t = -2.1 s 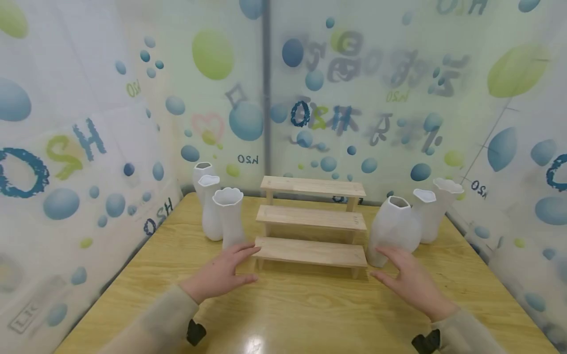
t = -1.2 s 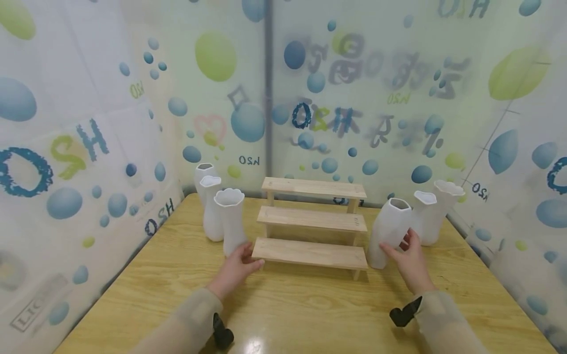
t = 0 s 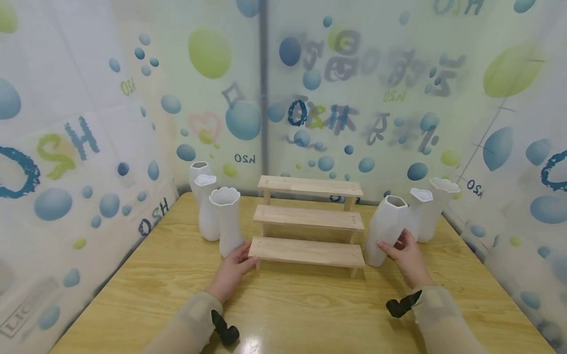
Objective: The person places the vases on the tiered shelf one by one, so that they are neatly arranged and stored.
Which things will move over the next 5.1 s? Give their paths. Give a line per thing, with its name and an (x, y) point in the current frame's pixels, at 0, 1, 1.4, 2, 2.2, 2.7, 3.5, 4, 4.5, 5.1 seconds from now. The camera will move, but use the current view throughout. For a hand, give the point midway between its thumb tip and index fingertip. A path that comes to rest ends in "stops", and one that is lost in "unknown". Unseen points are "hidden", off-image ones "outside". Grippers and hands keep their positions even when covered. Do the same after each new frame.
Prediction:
white faceted vase with pentagonal mouth: (384, 229) (385, 229) (388, 229) (391, 226) (391, 225) (390, 224) (376, 220) (364, 219) (356, 219) (345, 218)
right hand: (382, 232) (382, 235) (384, 234) (387, 232) (387, 231) (385, 229) (371, 226) (360, 224) (351, 224) (341, 223)

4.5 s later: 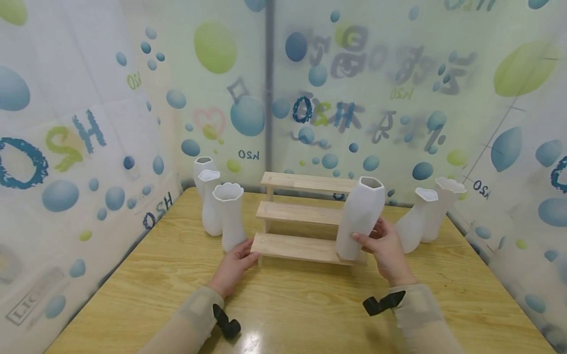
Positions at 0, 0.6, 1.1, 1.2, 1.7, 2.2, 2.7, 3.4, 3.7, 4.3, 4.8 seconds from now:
white faceted vase with pentagonal mouth: (359, 217) (348, 217) (342, 216) (342, 216) (337, 217) (335, 218) stops
right hand: (354, 222) (344, 222) (338, 222) (337, 221) (333, 221) unknown

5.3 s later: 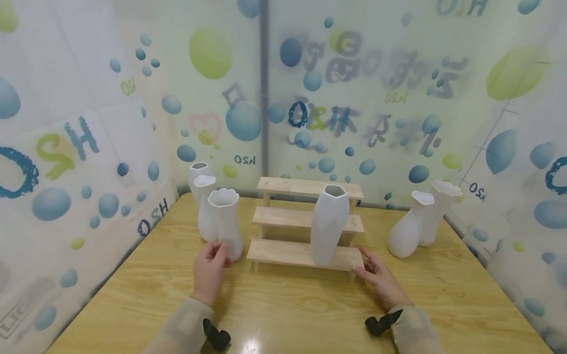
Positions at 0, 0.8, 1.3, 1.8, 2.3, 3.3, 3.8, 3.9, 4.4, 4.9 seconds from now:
white vase with wide scalloped mouth: (227, 224) (227, 224) (227, 225) (227, 224) (227, 218) (252, 215) (260, 217) (261, 217) (268, 219) (275, 219)
left hand: (222, 245) (227, 234) (227, 234) (227, 233) (228, 228) (253, 226) (260, 229) (261, 230) (269, 230) (276, 231)

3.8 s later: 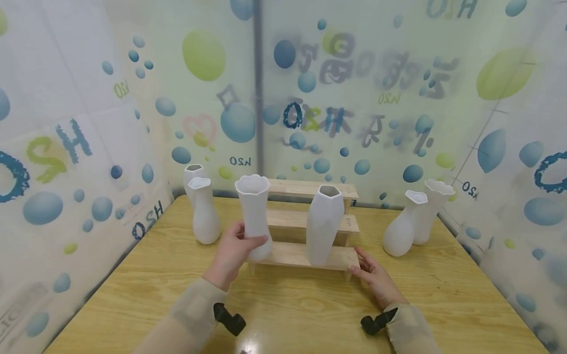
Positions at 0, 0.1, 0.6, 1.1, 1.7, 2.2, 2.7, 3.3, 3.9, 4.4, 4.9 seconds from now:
white vase with wide scalloped mouth: (255, 218) (257, 218) (264, 220) (270, 220) (278, 221) (283, 221) stops
left hand: (256, 230) (257, 231) (265, 231) (271, 231) unknown

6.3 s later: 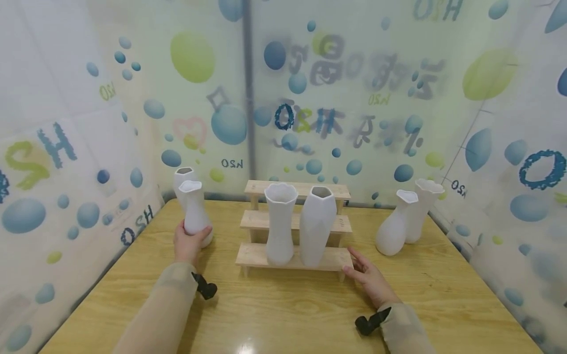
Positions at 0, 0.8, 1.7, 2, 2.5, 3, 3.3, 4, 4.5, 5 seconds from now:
white bulbous narrow-necked vase: (196, 214) (195, 214) (198, 215) (200, 214) (204, 213) (208, 209) (210, 207) (218, 199) (229, 195) (238, 193)

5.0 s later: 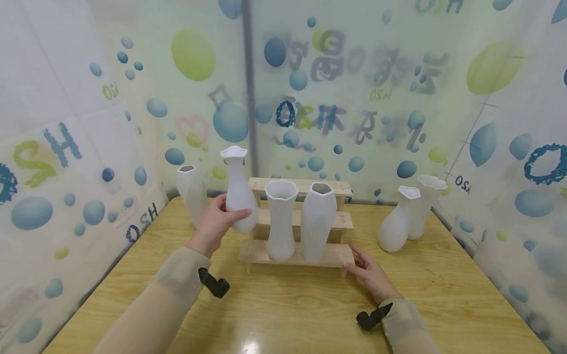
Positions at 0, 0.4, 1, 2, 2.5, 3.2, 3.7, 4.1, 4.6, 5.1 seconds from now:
white bulbous narrow-necked vase: (239, 191) (245, 190) (255, 187) (264, 184) (269, 183) stops
left hand: (238, 202) (243, 200) (253, 198) (263, 196) (265, 195) (262, 199) (236, 217) (237, 241) (243, 247) (242, 248)

